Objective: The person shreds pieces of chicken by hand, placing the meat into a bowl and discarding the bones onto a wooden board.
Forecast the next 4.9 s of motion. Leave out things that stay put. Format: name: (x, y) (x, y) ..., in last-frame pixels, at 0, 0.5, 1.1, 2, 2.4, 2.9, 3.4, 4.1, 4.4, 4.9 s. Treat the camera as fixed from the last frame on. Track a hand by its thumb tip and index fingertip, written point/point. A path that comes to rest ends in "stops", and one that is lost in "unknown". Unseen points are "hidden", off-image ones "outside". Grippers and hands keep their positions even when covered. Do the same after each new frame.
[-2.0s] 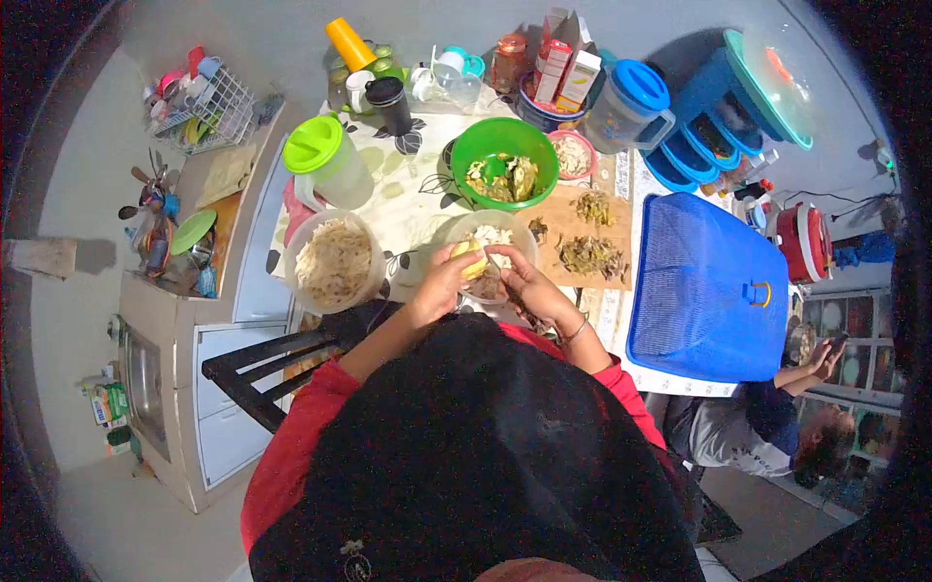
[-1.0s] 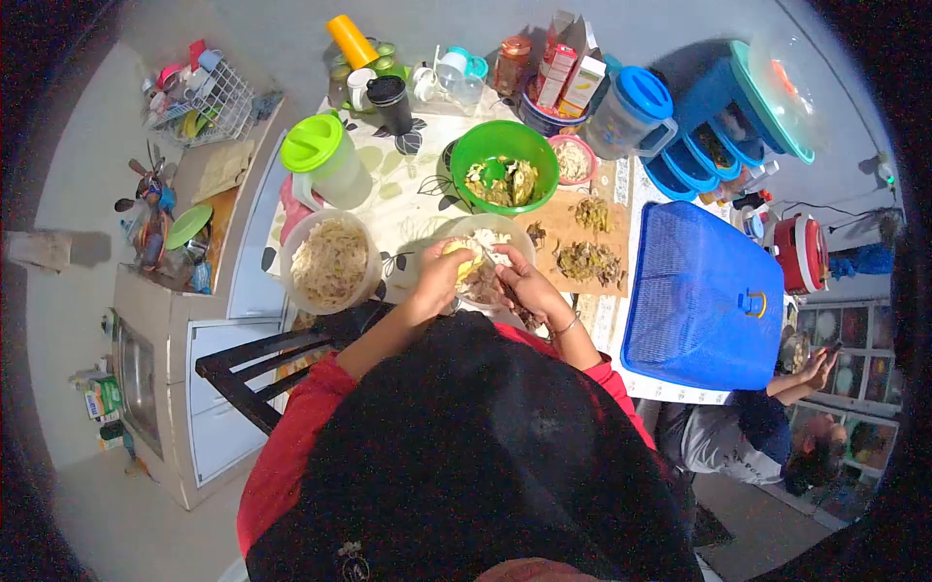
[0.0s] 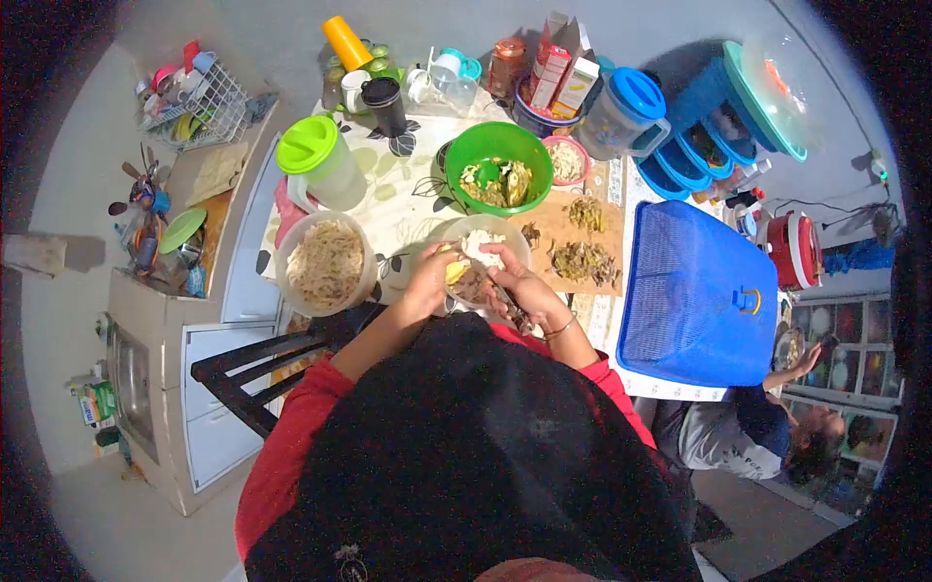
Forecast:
left hand: (462, 252)/(462, 242) (466, 252)/(469, 244) (462, 257)/(467, 251) (464, 256)/(477, 256) (457, 251)/(469, 254) (463, 255)/(469, 249) (466, 257)/(465, 247) (464, 255)/(465, 248) (467, 260)/(468, 251) (469, 259)/(472, 253)

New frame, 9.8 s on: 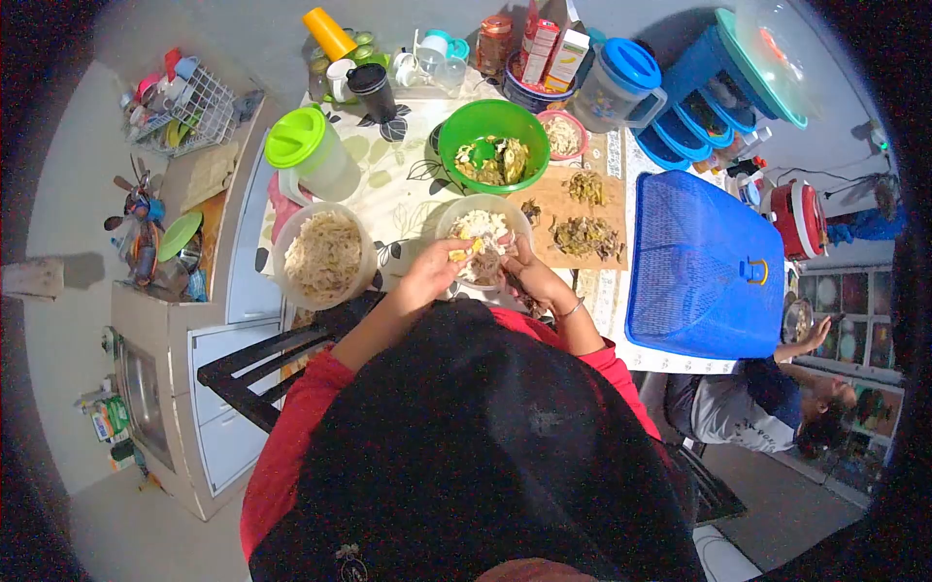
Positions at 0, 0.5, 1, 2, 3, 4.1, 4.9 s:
yellowish piece of cooked chicken: (465, 253) (469, 257) (468, 252) (459, 235) (456, 241) (458, 241) (459, 250)

